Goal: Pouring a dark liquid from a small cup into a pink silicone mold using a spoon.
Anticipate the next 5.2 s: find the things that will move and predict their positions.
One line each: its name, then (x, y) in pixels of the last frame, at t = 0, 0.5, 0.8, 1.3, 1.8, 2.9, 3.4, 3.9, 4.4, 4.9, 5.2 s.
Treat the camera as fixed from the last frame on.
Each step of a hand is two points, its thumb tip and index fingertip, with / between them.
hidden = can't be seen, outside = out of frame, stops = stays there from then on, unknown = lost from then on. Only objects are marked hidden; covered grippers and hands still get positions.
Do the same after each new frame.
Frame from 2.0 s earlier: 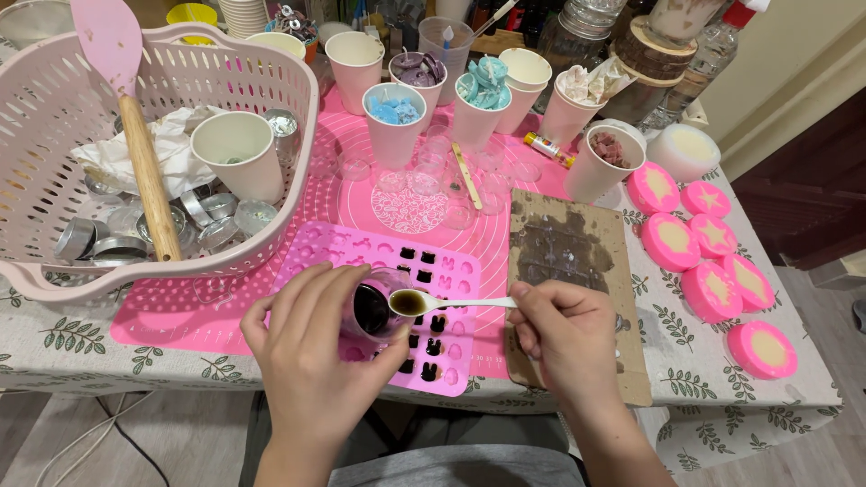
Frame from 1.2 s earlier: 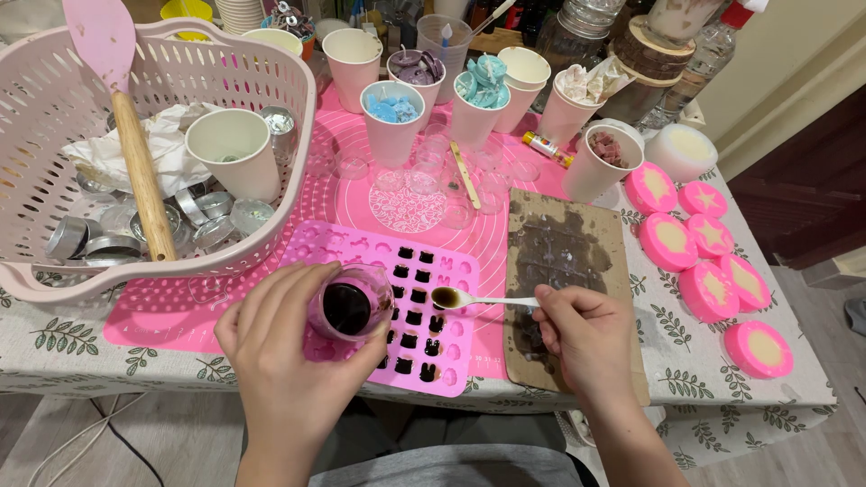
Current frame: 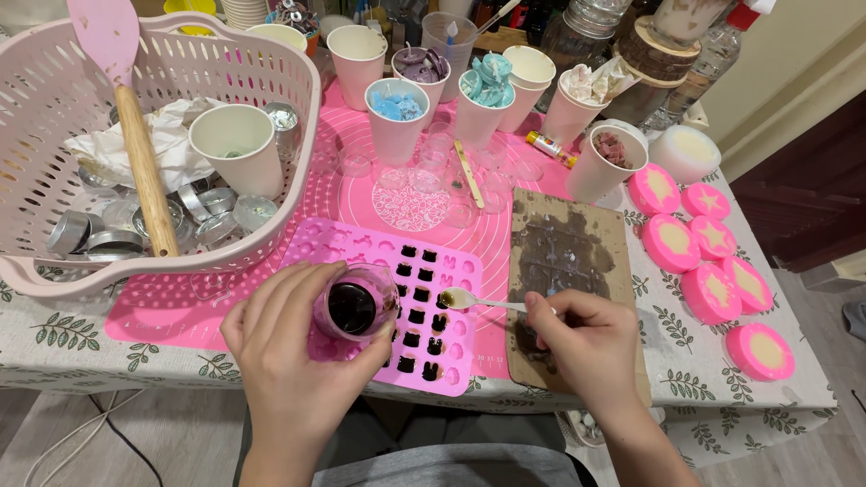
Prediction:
small clear plastic cup of dark liquid: (356, 303) (355, 303) (355, 303) (378, 305) (406, 313) (364, 303) (357, 309) (358, 307) (363, 308) (394, 305) (405, 310)
small white plastic spoon: (497, 304) (486, 317) (491, 314) (491, 307) (433, 325) (486, 291) (498, 282) (497, 286) (498, 288) (469, 311) (431, 323)
left hand: (384, 327)/(333, 270) (384, 328)/(333, 271) (384, 327)/(333, 271) (402, 328)/(361, 271) (421, 340)/(390, 281) (394, 324)/(342, 267) (387, 336)/(334, 275) (386, 335)/(335, 274) (392, 332)/(343, 273) (412, 329)/(380, 271) (418, 333)/(388, 277)
right hand: (533, 299)/(533, 321) (511, 325)/(520, 341) (523, 321)/(533, 337) (561, 306)/(555, 328) (459, 323)/(468, 337) (546, 278)/(543, 300) (538, 269)/(537, 295) (526, 283)/(535, 297) (531, 290)/(542, 303) (527, 316)/(525, 336) (456, 329)/(468, 338)

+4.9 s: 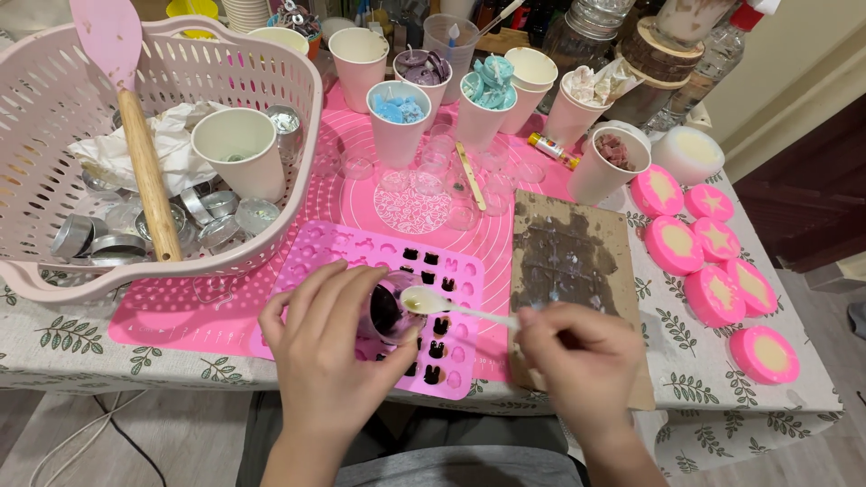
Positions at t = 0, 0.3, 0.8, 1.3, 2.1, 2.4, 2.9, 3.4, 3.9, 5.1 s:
small clear plastic cup of dark liquid: (392, 307) (403, 312) (397, 313) (379, 309) (356, 310) stops
small white plastic spoon: (468, 313) (430, 324) (435, 315) (462, 305) (501, 287) (501, 286) (499, 285) (498, 297) (500, 292) (501, 283)
left hand: (410, 331)/(378, 273) (416, 336)/(386, 279) (413, 334)/(382, 279) (400, 332)/(358, 276) (383, 335)/(334, 277) stops
right hand: (527, 317)/(524, 337) (455, 330)/(467, 340) (486, 298)/(484, 325) (525, 289)/(520, 312) (555, 278)/(552, 300) (547, 275)/(545, 301) (539, 274)/(539, 301) (541, 285)/(542, 310) (541, 281)/(541, 306) (548, 280)/(542, 303)

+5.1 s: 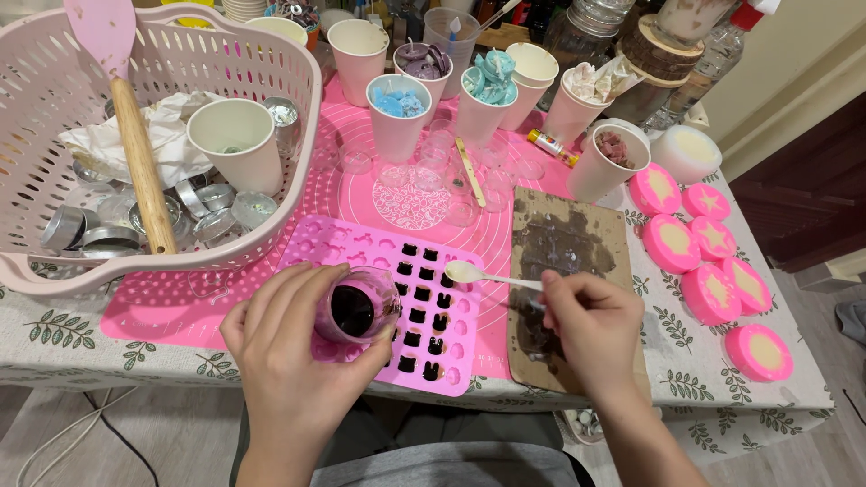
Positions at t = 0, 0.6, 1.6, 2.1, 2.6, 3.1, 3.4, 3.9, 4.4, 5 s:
small clear plastic cup of dark liquid: (359, 306) (357, 304) (393, 311) (408, 311) (398, 309) (384, 298) (376, 291) (359, 295) stops
small white plastic spoon: (502, 280) (487, 324) (444, 315) (432, 309) (445, 304) (470, 291) (483, 279) (506, 266) (505, 264) (489, 268)
left hand: (386, 333)/(335, 272) (385, 332)/(337, 270) (411, 339)/(376, 273) (421, 335)/(391, 277) (415, 334)/(377, 273) (407, 321)/(367, 263) (403, 314)/(358, 256) (385, 320)/(335, 262) (383, 323)/(334, 263) (389, 318)/(336, 261)
right hand: (549, 277)/(543, 300) (515, 341)/(527, 346) (486, 330)/(498, 336) (461, 297)/(465, 322) (505, 285)/(503, 311) (533, 274)/(531, 291) (543, 262)/(538, 283) (554, 255)/(549, 281) (543, 253)/(541, 279) (506, 274)/(527, 283)

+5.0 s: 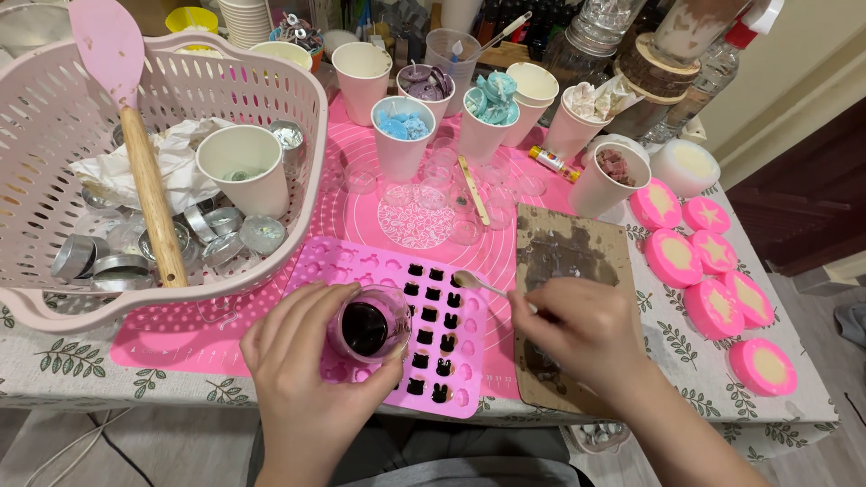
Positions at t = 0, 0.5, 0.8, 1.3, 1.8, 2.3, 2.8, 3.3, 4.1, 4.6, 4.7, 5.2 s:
small clear plastic cup of dark liquid: (369, 323) (377, 326) (395, 328) (404, 330) (390, 327) (372, 318) (368, 321) (369, 322) (388, 323) (426, 335) (427, 335) (410, 331)
small white plastic spoon: (498, 292) (510, 291) (463, 331) (432, 329) (454, 317) (488, 297) (506, 285) (506, 288) (497, 309) (449, 337) (452, 331) (465, 320)
left hand: (399, 347)/(345, 292) (404, 349)/(358, 291) (411, 348)/(378, 292) (418, 355)/(388, 296) (409, 346)/(370, 291) (400, 342)/(351, 285) (399, 345)/(349, 287) (402, 342)/(349, 288) (412, 345)/(370, 288) (435, 358)/(411, 297) (436, 359)/(412, 299) (432, 352)/(395, 293)
right hand: (515, 298)/(536, 308) (565, 292)/(558, 314) (518, 339)/(526, 356) (465, 319)/(468, 343) (512, 298)/(512, 325) (549, 284)/(544, 306) (547, 274)/(545, 301) (539, 285)/(541, 304) (567, 306)/(560, 324) (475, 333)/(487, 345) (481, 323)/(483, 343) (526, 302)/(524, 329)

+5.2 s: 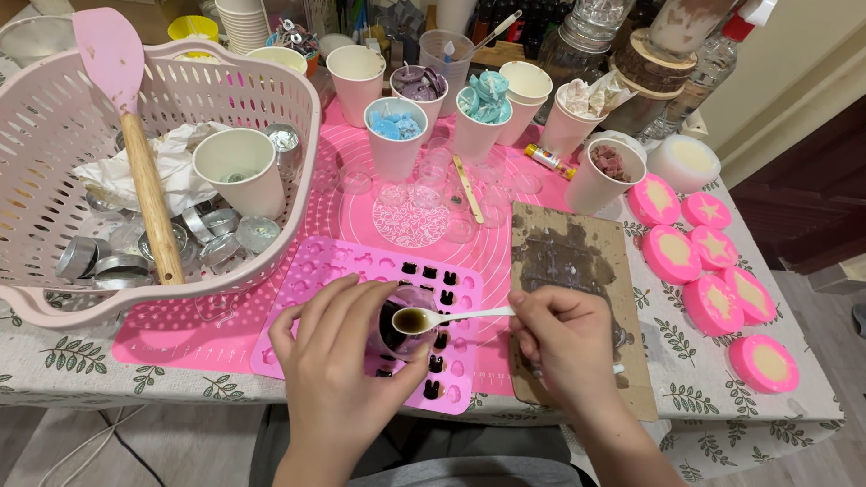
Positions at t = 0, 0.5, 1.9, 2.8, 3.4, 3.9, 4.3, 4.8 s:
small clear plastic cup of dark liquid: (402, 323) (383, 318) (380, 415) (406, 444) (415, 448) (407, 444) (397, 436) (391, 425)
small white plastic spoon: (460, 315) (499, 317) (510, 401) (489, 452) (445, 442) (464, 427) (500, 402) (508, 378)
left hand: (425, 344)/(386, 286) (410, 340)/(362, 284) (403, 435)/(358, 373) (427, 467)/(391, 401) (434, 468)/(401, 404) (428, 465)/(389, 398) (418, 461)/(381, 393) (412, 450)/(373, 387)
right hand: (520, 297)/(518, 323) (561, 300)/(556, 321) (542, 406)/(560, 417) (539, 456)/(561, 470) (474, 431)/(497, 450) (525, 406)/(529, 429) (565, 381)/(564, 402) (559, 369)/(558, 387)

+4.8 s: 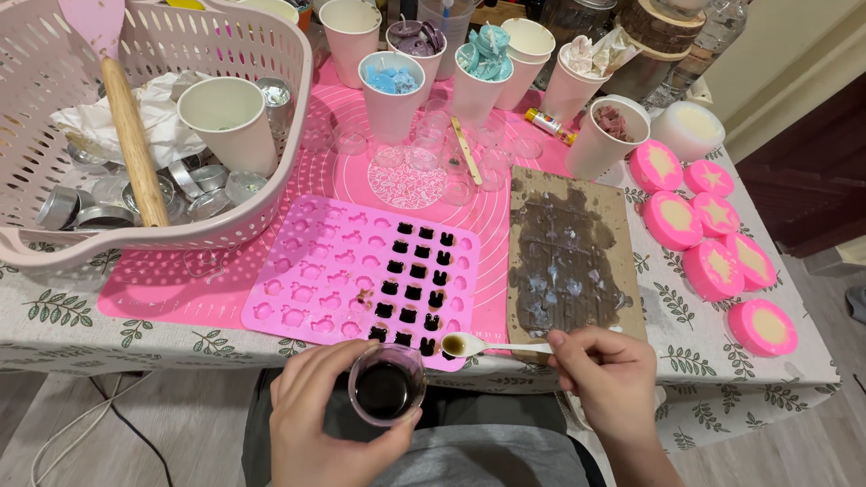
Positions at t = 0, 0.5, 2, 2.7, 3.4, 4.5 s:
small clear plastic cup of dark liquid: (386, 386) (380, 381) (392, 392) (406, 402) (394, 396) (384, 394)
small white plastic spoon: (505, 346) (503, 347) (505, 351) (440, 380) (470, 348) (506, 354)
left hand: (407, 411)/(367, 347) (401, 405)/(358, 346) (417, 418)/(374, 353) (433, 424)/(397, 361) (421, 413)/(375, 355) (410, 414)/(360, 354)
right hand: (556, 338)/(555, 355) (553, 341)/(552, 360) (571, 357)/(566, 371) (466, 369)/(480, 390) (535, 321)/(535, 348) (539, 367)/(553, 378)

